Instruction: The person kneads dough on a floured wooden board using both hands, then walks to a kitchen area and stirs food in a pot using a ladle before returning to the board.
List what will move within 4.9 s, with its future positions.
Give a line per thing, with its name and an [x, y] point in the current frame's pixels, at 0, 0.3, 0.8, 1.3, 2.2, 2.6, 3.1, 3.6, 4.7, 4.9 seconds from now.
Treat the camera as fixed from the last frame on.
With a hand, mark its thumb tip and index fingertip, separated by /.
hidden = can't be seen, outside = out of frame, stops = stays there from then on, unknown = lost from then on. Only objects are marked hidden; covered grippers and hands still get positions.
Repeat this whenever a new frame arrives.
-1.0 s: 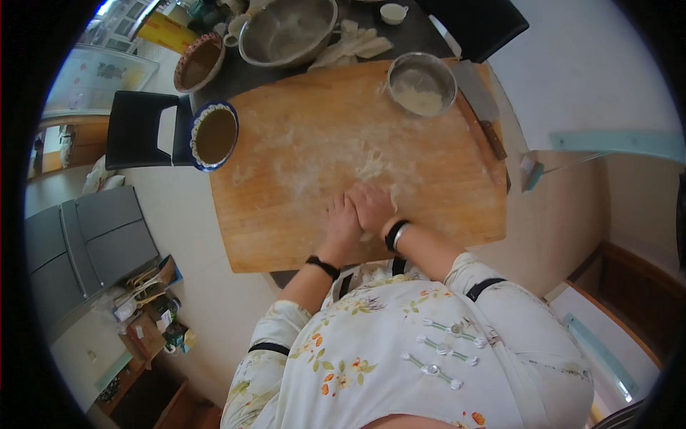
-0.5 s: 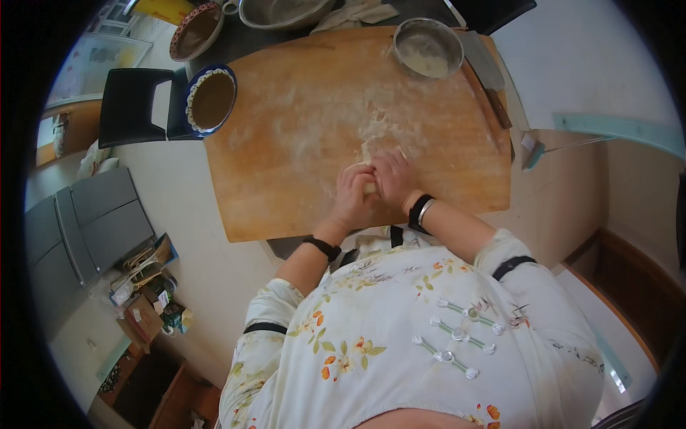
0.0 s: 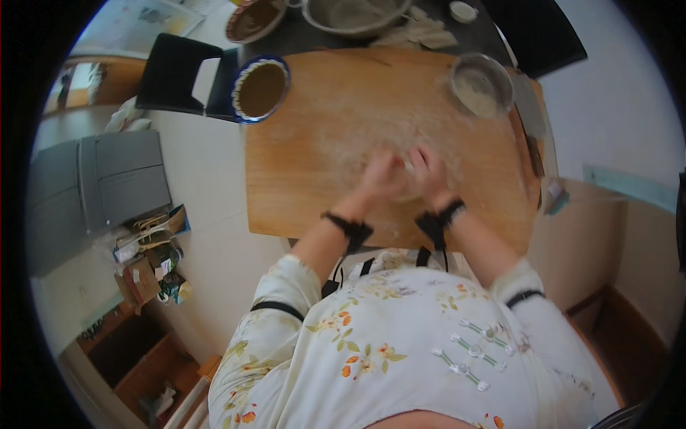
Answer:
pale lump of dough: [407, 180] [409, 186] [408, 190] [420, 176] [397, 210] [401, 198] [408, 180] [407, 182] [403, 191] [397, 195]
left hand: [403, 174]/[401, 160] [407, 189]/[401, 162] [405, 196]/[403, 167] [414, 169]/[401, 164] [398, 201]/[397, 176] [406, 203]/[404, 173] [408, 183]/[402, 151] [408, 174]/[400, 153] [409, 195]/[411, 175] [392, 187]/[392, 164]
right hand: [409, 155]/[408, 157] [405, 161]/[407, 159] [408, 169]/[408, 164] [427, 146]/[431, 135] [395, 192]/[397, 181] [395, 170]/[398, 167] [409, 145]/[410, 146] [403, 150]/[404, 150] [406, 168]/[406, 165] [396, 164]/[399, 162]

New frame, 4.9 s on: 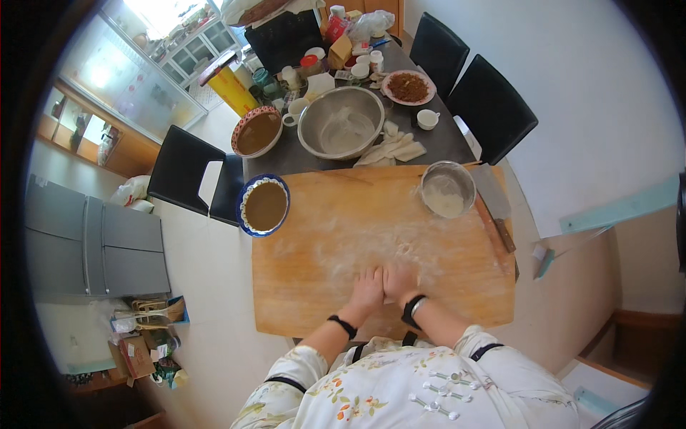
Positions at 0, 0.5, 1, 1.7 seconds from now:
pale lump of dough: [387, 295] [387, 313] [397, 279] [385, 303]
left hand: [382, 289]/[380, 269] [390, 302]/[383, 286] [392, 279]/[378, 271] [382, 308]/[379, 292]
right hand: [383, 269]/[385, 267] [383, 292]/[381, 284] [402, 241]/[399, 234] [387, 305]/[387, 298]

